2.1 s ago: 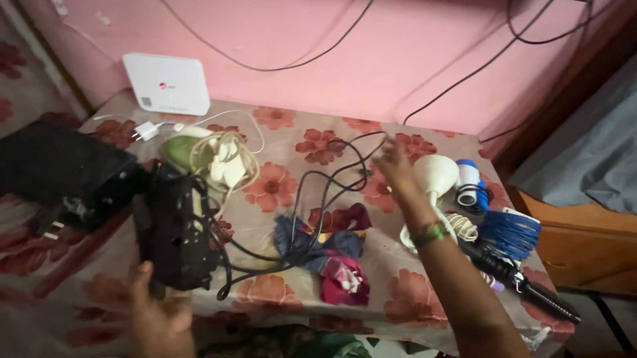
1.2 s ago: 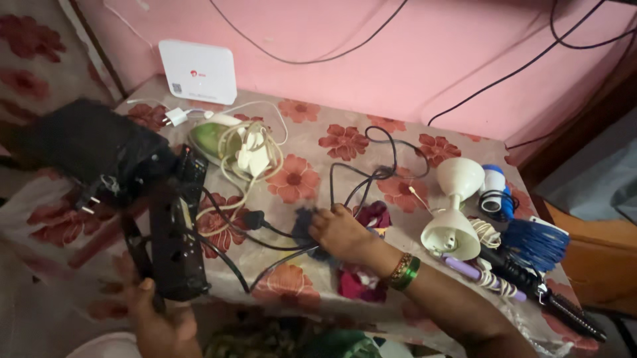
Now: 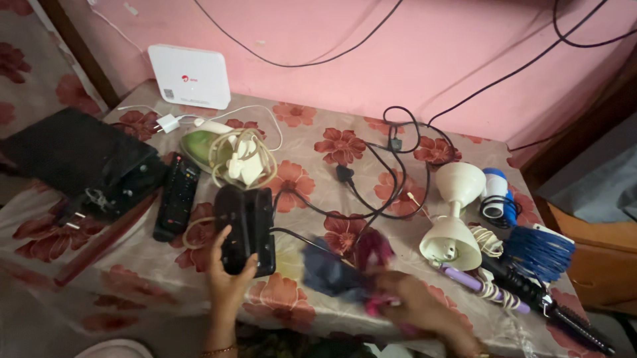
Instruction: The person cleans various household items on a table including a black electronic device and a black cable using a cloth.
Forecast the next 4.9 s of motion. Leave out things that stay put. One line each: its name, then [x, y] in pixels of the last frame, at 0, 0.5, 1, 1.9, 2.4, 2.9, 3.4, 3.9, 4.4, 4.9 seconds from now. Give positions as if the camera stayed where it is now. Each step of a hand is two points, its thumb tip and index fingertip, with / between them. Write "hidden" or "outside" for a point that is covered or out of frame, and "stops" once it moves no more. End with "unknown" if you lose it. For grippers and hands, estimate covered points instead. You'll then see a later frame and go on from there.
black electronic device: [245, 230] [255, 230] [263, 225] [257, 233] [240, 232] [251, 231] [268, 233] [288, 253] [295, 234] [288, 241]
pink, blue and yellow cloth: [353, 273] [336, 233] [254, 231] [291, 198] [271, 232] [279, 250] [289, 196] [252, 192] [278, 210] [277, 218]
left hand: [255, 257]/[229, 228] [278, 262]/[229, 239] [267, 267]/[230, 241] [272, 259]/[218, 244] [249, 255]/[218, 242] [258, 256]/[224, 239] [287, 268]/[238, 240] [304, 278]/[276, 256] [305, 276]/[282, 251] [297, 274]/[253, 254]
right hand: [382, 312]/[377, 293] [346, 240]/[341, 209] [265, 282]/[248, 263] [277, 237]/[272, 225] [305, 263]/[296, 243] [306, 284]/[297, 276] [296, 239]/[294, 217] [291, 230]/[277, 222] [268, 261]/[261, 252] [266, 257]/[259, 249]

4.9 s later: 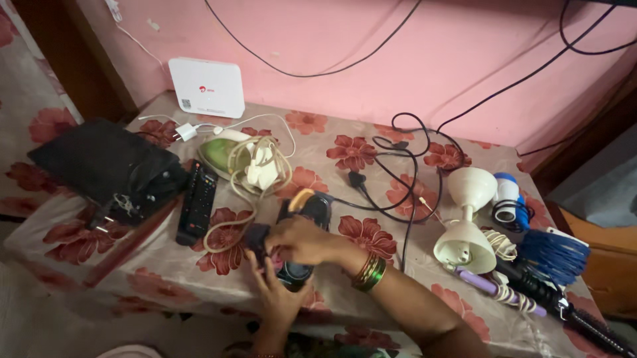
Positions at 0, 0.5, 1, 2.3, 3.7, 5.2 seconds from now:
black electronic device: [302, 244] [288, 237] [300, 237] [272, 230] [231, 240] [250, 239]
pink, blue and yellow cloth: [293, 221] [284, 223] [308, 190] [282, 250] [257, 232] [379, 229]
black cable with plugs: [407, 195] [407, 195] [407, 195] [407, 195] [407, 195] [385, 231]
left hand: [311, 277]/[268, 257] [300, 274]/[250, 251] [310, 270]/[252, 241] [241, 242]/[250, 241] [242, 268]/[207, 252] [312, 246]/[306, 237]
right hand: [281, 259]/[274, 252] [282, 287]/[273, 270] [327, 206]/[326, 192] [291, 263]/[289, 248] [269, 262]/[269, 232] [379, 240]/[381, 225]

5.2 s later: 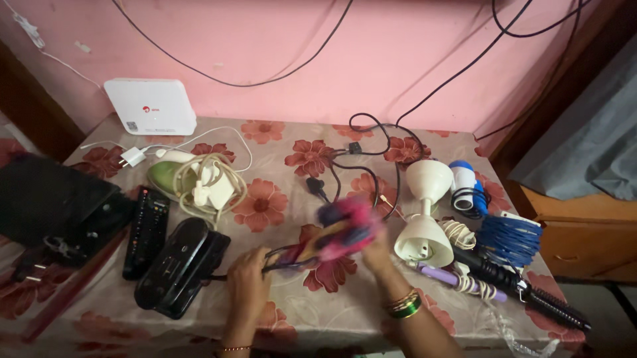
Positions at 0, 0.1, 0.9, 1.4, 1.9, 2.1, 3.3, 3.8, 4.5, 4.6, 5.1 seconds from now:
pink, blue and yellow cloth: [340, 236] [370, 218] [344, 206] [355, 203] [332, 212] [363, 199] [352, 200] [365, 201] [367, 199] [364, 197] [333, 212]
black cable with plugs: [294, 257] [293, 252] [296, 254] [323, 245] [343, 240] [368, 251] [352, 224] [334, 218] [355, 249] [354, 250] [347, 250]
left hand: [274, 261]/[267, 253] [274, 255]/[267, 255] [276, 281]/[274, 266] [315, 287]/[291, 237] [341, 263]/[323, 233] [347, 283]/[342, 268] [339, 245]/[332, 241] [323, 247]/[320, 239] [330, 284]/[330, 274] [326, 286]/[325, 274] [345, 257]/[340, 236]
right hand: [341, 247]/[343, 231] [383, 230]/[383, 221] [351, 191]/[348, 191] [356, 190]/[355, 184] [341, 202]/[334, 197] [369, 188]/[361, 183] [353, 194]/[354, 184] [365, 189]/[353, 189] [376, 184]/[364, 181] [374, 184]/[363, 181] [341, 206]/[336, 195]

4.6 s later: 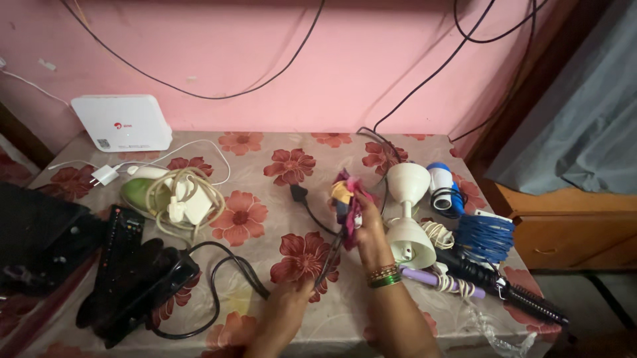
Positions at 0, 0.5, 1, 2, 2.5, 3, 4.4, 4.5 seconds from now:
pink, blue and yellow cloth: [348, 202] [316, 219] [319, 228] [311, 209] [289, 222] [270, 245] [320, 207] [329, 200]
black cable with plugs: [330, 256] [315, 257] [283, 250] [240, 217] [220, 256] [243, 280] [243, 256] [243, 257]
left hand: [313, 293]/[311, 282] [330, 263]/[325, 242] [281, 265]/[277, 249] [179, 252]/[173, 242] [276, 237]/[266, 213] [254, 254]/[250, 230] [305, 245]/[306, 243] [302, 250]/[304, 248]
right hand: [357, 189]/[347, 186] [324, 212]/[320, 201] [322, 212]/[317, 206] [318, 225]/[319, 203] [295, 236]/[288, 215] [280, 260]/[274, 236] [321, 218]/[330, 203] [331, 213]/[339, 194]

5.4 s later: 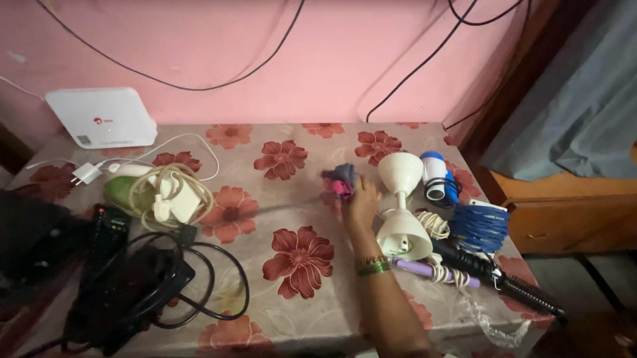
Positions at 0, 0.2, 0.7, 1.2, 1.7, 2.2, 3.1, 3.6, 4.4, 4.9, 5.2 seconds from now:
black electronic device: [131, 298] [131, 298] [131, 298] [131, 298] [131, 298] [131, 298] [131, 298] [126, 291] [134, 288] [148, 273] [149, 280]
pink, blue and yellow cloth: [338, 184] [337, 185] [286, 221] [293, 221] [304, 219] [316, 219] [332, 205] stops
black cable with plugs: [234, 234] [231, 210] [216, 253] [223, 254] [220, 257] [219, 259] [202, 267] [219, 256] [197, 259] [270, 211] [264, 222]
left hand: [60, 321]/[59, 304] [29, 316]/[11, 304] [286, 256]/[276, 236] [247, 245]/[247, 239] [239, 246]/[239, 238] [247, 251]/[246, 244] [271, 269]/[267, 257] [91, 323]/[54, 317] [178, 310]/[187, 296] [163, 298]/[99, 264] [148, 315]/[92, 281]
right hand: [345, 195]/[353, 177] [345, 198]/[349, 180] [301, 228]/[299, 209] [313, 226]/[301, 212] [321, 245]/[309, 216] [319, 223]/[323, 212] [278, 268]/[275, 248] [331, 203]/[334, 191] [214, 303]/[206, 258] [311, 188]/[316, 183] [300, 197]/[316, 178]

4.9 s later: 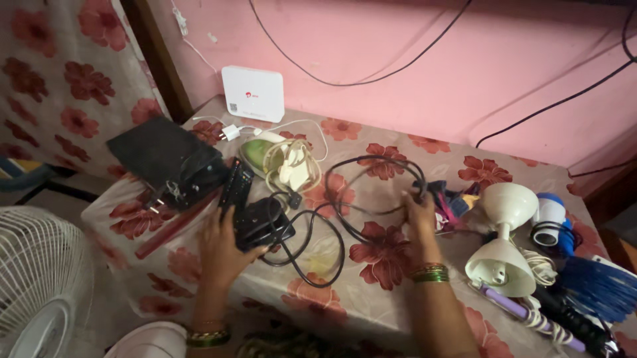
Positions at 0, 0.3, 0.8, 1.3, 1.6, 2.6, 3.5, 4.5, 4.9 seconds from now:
black electronic device: [257, 225] [253, 232] [252, 232] [254, 231] [253, 228] [280, 249] [322, 277] [277, 232] [274, 226]
black cable with plugs: [358, 204] [357, 210] [350, 217] [366, 219] [371, 216] [381, 232] [359, 211] [358, 231] [358, 232]
left hand: [265, 247]/[230, 205] [249, 259]/[219, 218] [253, 256]/[209, 226] [255, 252]/[221, 231] [258, 250]/[213, 231] [263, 294]/[226, 233] [308, 307]/[294, 239] [277, 258]/[240, 228] [280, 252]/[232, 227]
right hand: [402, 192]/[408, 188] [396, 195]/[417, 181] [294, 229]/[298, 223] [461, 209]/[461, 210] [447, 220]/[463, 213] [319, 275]/[315, 263] [343, 214]/[346, 200] [310, 283]/[320, 276] [316, 282]/[326, 274]

